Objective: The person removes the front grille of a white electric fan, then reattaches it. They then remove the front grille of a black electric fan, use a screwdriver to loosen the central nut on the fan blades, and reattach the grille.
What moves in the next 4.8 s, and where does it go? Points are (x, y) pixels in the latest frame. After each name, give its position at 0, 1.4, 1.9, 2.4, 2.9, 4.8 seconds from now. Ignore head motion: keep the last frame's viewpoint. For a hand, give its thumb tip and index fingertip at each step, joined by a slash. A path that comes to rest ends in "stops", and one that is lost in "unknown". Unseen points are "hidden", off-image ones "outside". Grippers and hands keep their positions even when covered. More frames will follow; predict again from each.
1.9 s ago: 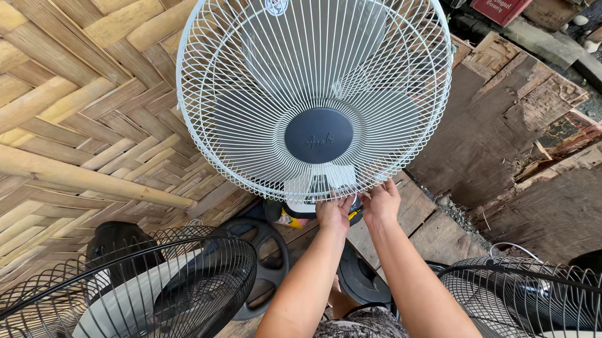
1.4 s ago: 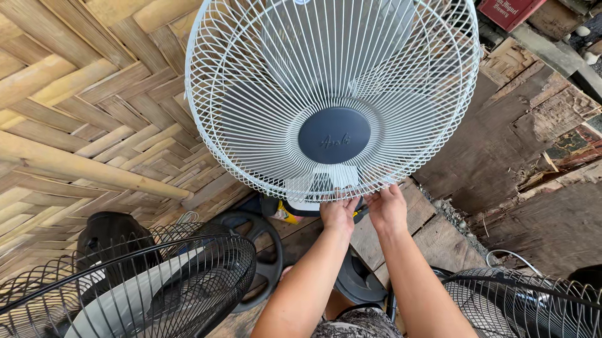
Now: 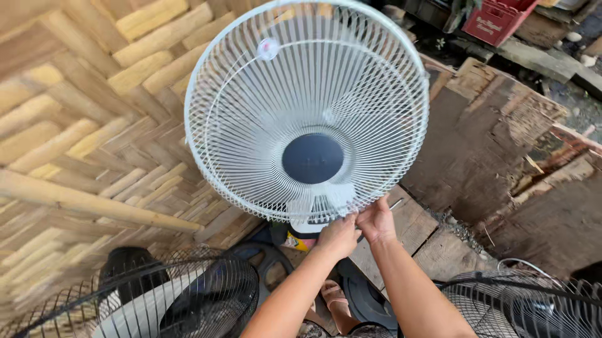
white electric fan: (312, 158) (275, 162) (287, 157) (304, 154) (325, 142) (318, 151)
left hand: (358, 233)/(352, 219) (406, 173)/(403, 167) (385, 203)/(389, 195) (347, 204)/(344, 195) (328, 209)/(328, 206) (278, 209)/(275, 206)
right hand: (386, 193)/(366, 186) (362, 189)/(351, 184) (372, 187)/(363, 182) (379, 189)/(372, 186) (375, 197)/(373, 184) (323, 72)/outside

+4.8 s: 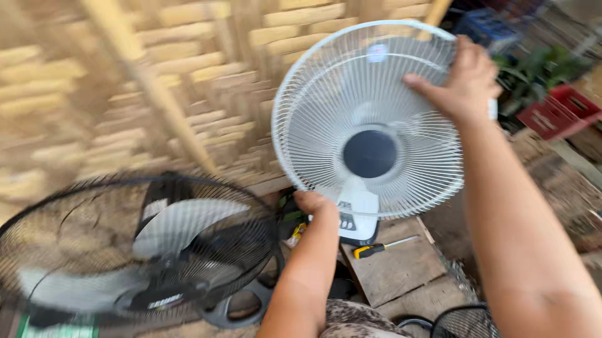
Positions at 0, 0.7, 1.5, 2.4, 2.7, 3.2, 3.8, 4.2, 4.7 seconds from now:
left hand: (306, 197)/(303, 194) (303, 194)/(312, 191) (303, 195)/(309, 192) (309, 195)/(307, 191) (306, 196)/(303, 192) (311, 197)/(306, 186) (312, 198)/(306, 192) (307, 193)/(307, 189) (276, 176)/(297, 180)
right hand: (409, 85)/(468, 36) (402, 76)/(468, 33) (324, 224)/(315, 205) (327, 221)/(313, 198) (326, 224)/(313, 199) (326, 220)/(318, 207) (326, 222)/(323, 211) (320, 220)/(313, 199) (318, 205)/(312, 197)

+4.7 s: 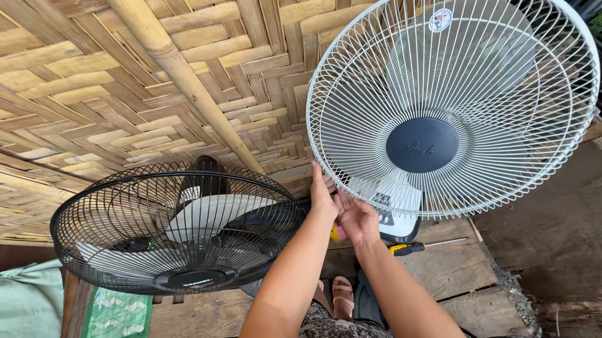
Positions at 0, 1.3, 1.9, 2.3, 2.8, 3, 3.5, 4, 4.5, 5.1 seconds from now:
white electric fan: (422, 145) (428, 157) (442, 156) (434, 158) (437, 163) (445, 150) (425, 154) (436, 153) (434, 141) (434, 141)
left hand: (313, 165)/(335, 169) (304, 178)/(334, 167) (295, 182)/(313, 173) (299, 176)/(318, 177) (306, 137)/(325, 134) (307, 107)/(316, 107) (311, 111)/(311, 105) (320, 108)/(316, 99) (367, 219)/(358, 212) (347, 245)/(338, 236)
right hand: (356, 200)/(349, 190) (370, 221)/(361, 217) outside (600, 39)/(599, 44) outside (583, 139)/outside (543, 157)/(577, 168) (551, 168)/(581, 168) (400, 232)/(406, 229) (350, 235)/(350, 226)

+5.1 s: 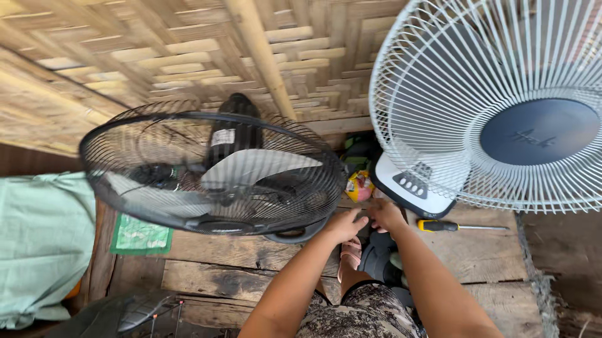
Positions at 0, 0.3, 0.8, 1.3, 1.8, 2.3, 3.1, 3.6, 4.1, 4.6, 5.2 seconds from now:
black electric fan with grey blades: (223, 183) (223, 183) (223, 183) (223, 183) (223, 183) (216, 178) (208, 167) (214, 155) (219, 165) (211, 198) (221, 200)
left hand: (366, 221)/(358, 210) (337, 237)/(330, 226) (244, 251)/(249, 249) (207, 237)/(206, 242) (144, 222)/(136, 215) (167, 185)/(111, 132) (185, 163)/(143, 114) (189, 124)/(144, 45) (195, 163)/(170, 63) (187, 221)/(162, 138) (138, 168)/(128, 140)
right hand: (370, 211)/(372, 202) (337, 220)/(335, 218) (303, 258)/(302, 243) (257, 251)/(262, 236) (261, 235)/(264, 211) (261, 233)/(258, 203) (265, 202)/(272, 166) (274, 164)/(299, 86) (286, 192)/(318, 116) (278, 238)/(316, 191) (315, 238)/(346, 194)

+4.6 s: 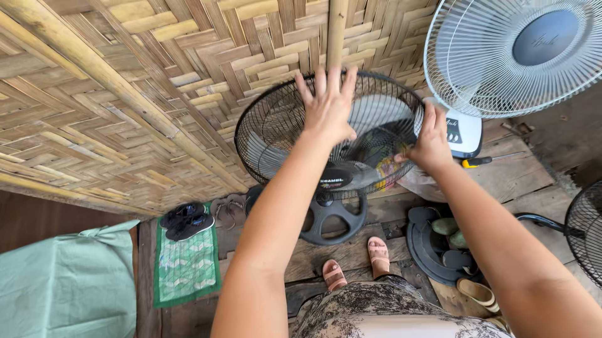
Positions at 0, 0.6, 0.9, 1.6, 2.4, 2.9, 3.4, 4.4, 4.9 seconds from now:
black electric fan with grey blades: (331, 148) (332, 153) (332, 153) (333, 146) (335, 143) (317, 152) (315, 150) (314, 151) (322, 148)
left hand: (353, 140)/(352, 65) (319, 103)/(320, 78) (280, 107)/(282, 87) (266, 111)/(259, 95) (261, 154)/(246, 150) (384, 120)/(386, 97) (423, 109)/(418, 110) (424, 103)/(420, 106) (444, 94)/(443, 94)
right hand: (396, 160)/(431, 101) (416, 159)/(435, 114) (425, 133)/(429, 101) (450, 135)/(453, 116) (437, 127)/(431, 117) (427, 119)/(423, 126) (418, 122)/(416, 125) (427, 123)/(420, 130) (433, 114)/(428, 114)

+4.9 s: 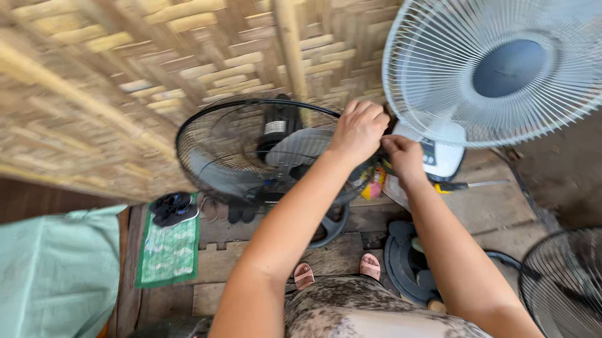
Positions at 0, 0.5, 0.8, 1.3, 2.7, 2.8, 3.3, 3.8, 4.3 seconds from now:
black electric fan with grey blades: (275, 164) (252, 182) (240, 183) (244, 171) (264, 159) (273, 160) (289, 158) (290, 154) (290, 150)
left hand: (380, 127)/(380, 127) (256, 131)/(248, 108) (212, 149)/(200, 122) (183, 170)/(167, 156) (174, 162)/(181, 154) (187, 170)/(192, 163) (223, 195)/(230, 189) (244, 203)/(248, 198) (221, 190)/(224, 181)
right hand: (385, 141)/(382, 140) (280, 143)/(276, 113) (225, 165)/(207, 133) (199, 191)/(177, 167) (201, 193)/(182, 178) (215, 203)/(195, 187) (256, 230)/(239, 212) (265, 238)/(249, 216) (275, 240)/(261, 218)

